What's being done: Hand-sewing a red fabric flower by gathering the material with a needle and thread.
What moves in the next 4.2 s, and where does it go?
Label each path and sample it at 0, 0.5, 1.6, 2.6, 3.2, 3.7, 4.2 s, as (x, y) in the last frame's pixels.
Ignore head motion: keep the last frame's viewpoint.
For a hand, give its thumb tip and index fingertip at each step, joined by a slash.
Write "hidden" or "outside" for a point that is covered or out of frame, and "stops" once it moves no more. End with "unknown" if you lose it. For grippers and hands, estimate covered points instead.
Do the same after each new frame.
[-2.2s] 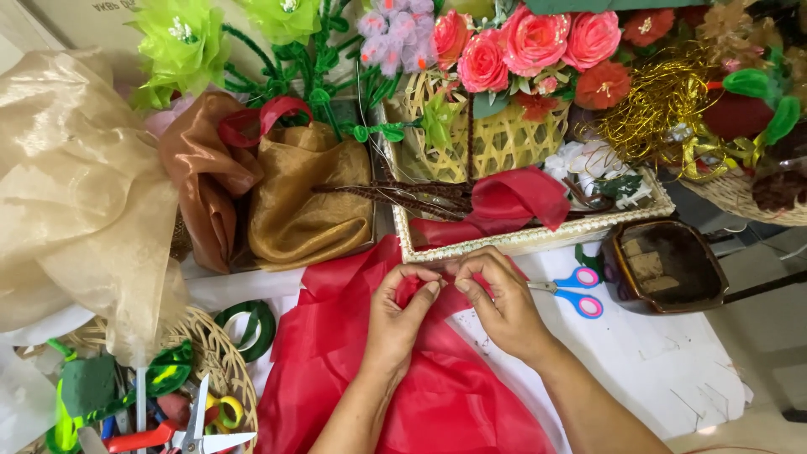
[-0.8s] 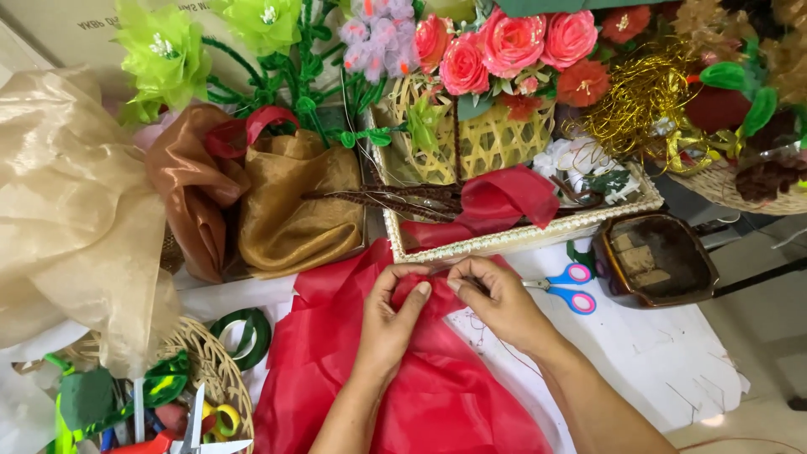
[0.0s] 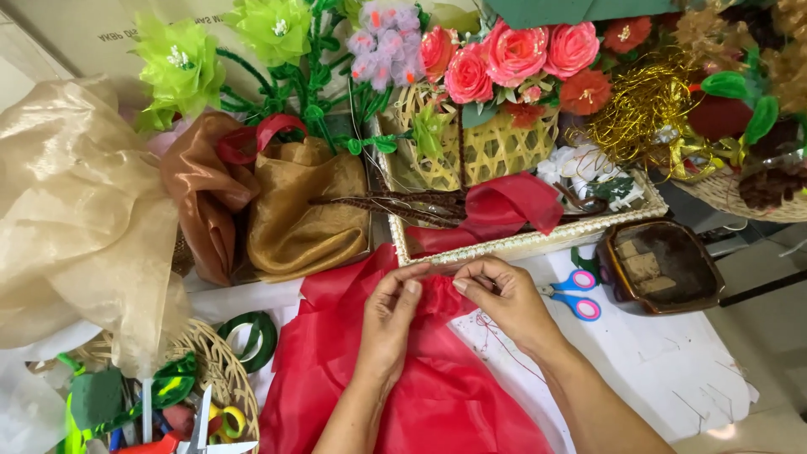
left hand: (420, 284)/(426, 267) (427, 288)/(426, 279) (430, 290)/(428, 274) (437, 296)/(436, 285) (424, 289)/(419, 286) stops
right hand: (458, 283)/(456, 283) (456, 283)/(454, 283) (456, 286)/(455, 286) (453, 294)/(453, 290) (474, 279)/(456, 277) (472, 291)/(466, 292) (467, 287)/(463, 288)

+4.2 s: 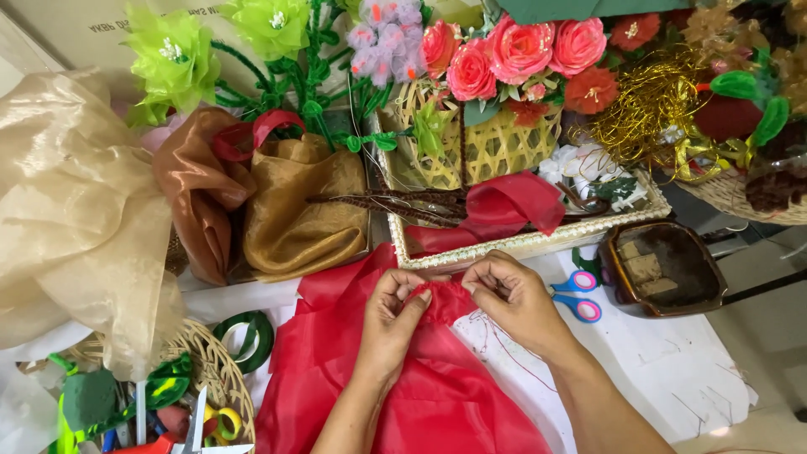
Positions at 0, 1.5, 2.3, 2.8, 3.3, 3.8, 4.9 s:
small gathered red fabric flower: (445, 300) (456, 286) (446, 278) (441, 284) (440, 298) (440, 301) (427, 301)
sewing needle with red thread: hidden (504, 280) (481, 287) (481, 294) (481, 297) hidden (472, 281)
left hand: (428, 293)/(424, 288) (425, 296)/(418, 270) (442, 300)/(442, 295) (445, 305)/(442, 308) (442, 305)/(436, 312) (439, 304)/(432, 309) (430, 297)/(421, 306)
right hand: (468, 287)/(464, 288) (473, 273)/(473, 274) (455, 296)/(454, 291) (454, 295)/(453, 298) (454, 298)/(452, 300) (455, 296)/(454, 300) (457, 289)/(451, 272)

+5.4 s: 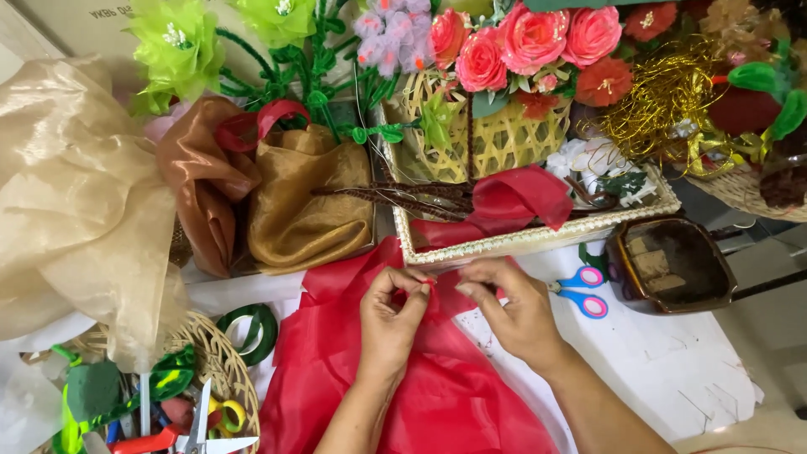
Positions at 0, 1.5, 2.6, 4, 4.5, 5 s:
right hand: (464, 286)/(465, 271) (453, 290)/(448, 286) (471, 274)/(462, 267) unknown

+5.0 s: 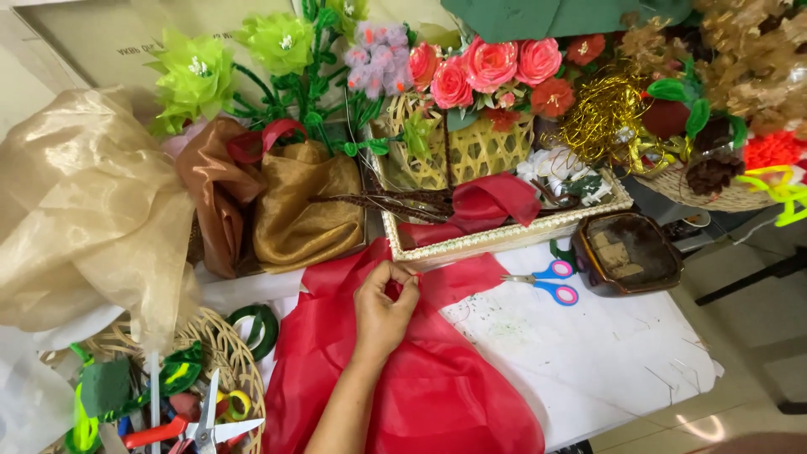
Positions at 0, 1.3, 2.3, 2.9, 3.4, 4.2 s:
small gathered red fabric flower: (409, 282) (412, 282) (421, 292) (424, 292) stops
right hand: (771, 365)/(726, 288) (428, 360)/(422, 348) (449, 282)/(435, 275) (446, 283)/(435, 279) stops

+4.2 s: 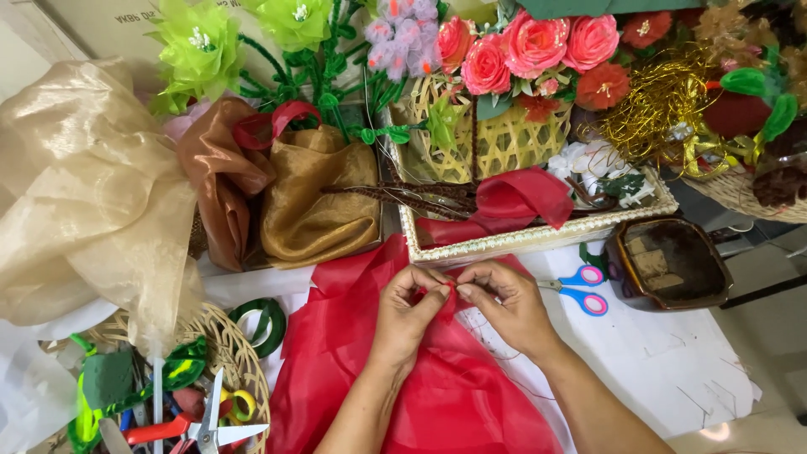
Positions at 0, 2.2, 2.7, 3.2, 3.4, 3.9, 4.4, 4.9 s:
small gathered red fabric flower: (450, 294) (425, 278) (426, 278) (429, 277) (424, 276) (428, 281) (444, 279) (446, 292)
left hand: (447, 290)/(439, 293) (431, 279)/(427, 282) (431, 278)/(427, 280) (422, 271)/(428, 267) (420, 282)/(420, 269) (426, 279)/(421, 259) (450, 292)/(433, 257) (449, 297)/(453, 291)

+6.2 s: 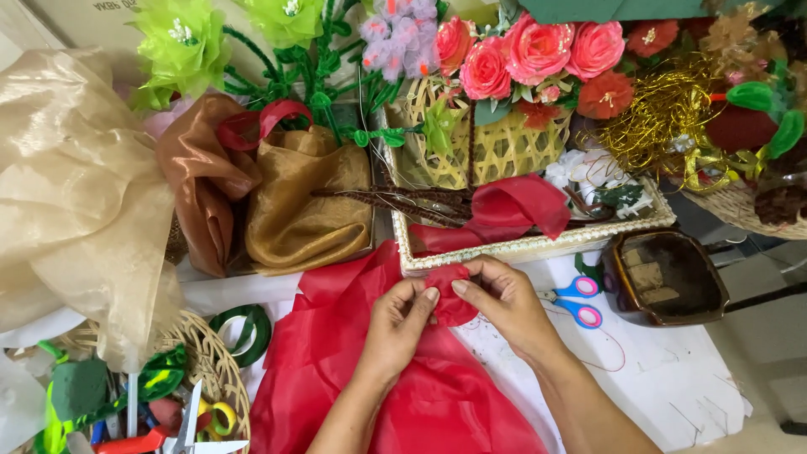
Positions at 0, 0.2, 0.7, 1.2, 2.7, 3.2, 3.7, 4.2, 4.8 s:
small gathered red fabric flower: (449, 293) (446, 293) (431, 284) (450, 288) (442, 298) (435, 296) (421, 280) (417, 275) (423, 282)
sewing needle with red thread: hidden hidden hidden hidden hidden hidden (525, 293) (563, 305) (484, 278)
left hand: (434, 291)/(437, 306) (420, 283)/(431, 294) (405, 278)/(410, 278) (429, 307)/(424, 271) (438, 295)/(432, 305) (427, 288)/(426, 297) (408, 277)/(410, 282) (403, 275)/(405, 277) (409, 281)/(407, 267)
right hand: (455, 285)/(452, 279) (455, 283)/(456, 282) (451, 289)/(445, 272) (455, 294)/(445, 271) (448, 295)/(445, 280) (452, 289)/(444, 275) (538, 282)/(540, 282) (580, 310)/(577, 314) (484, 303)/(483, 302)

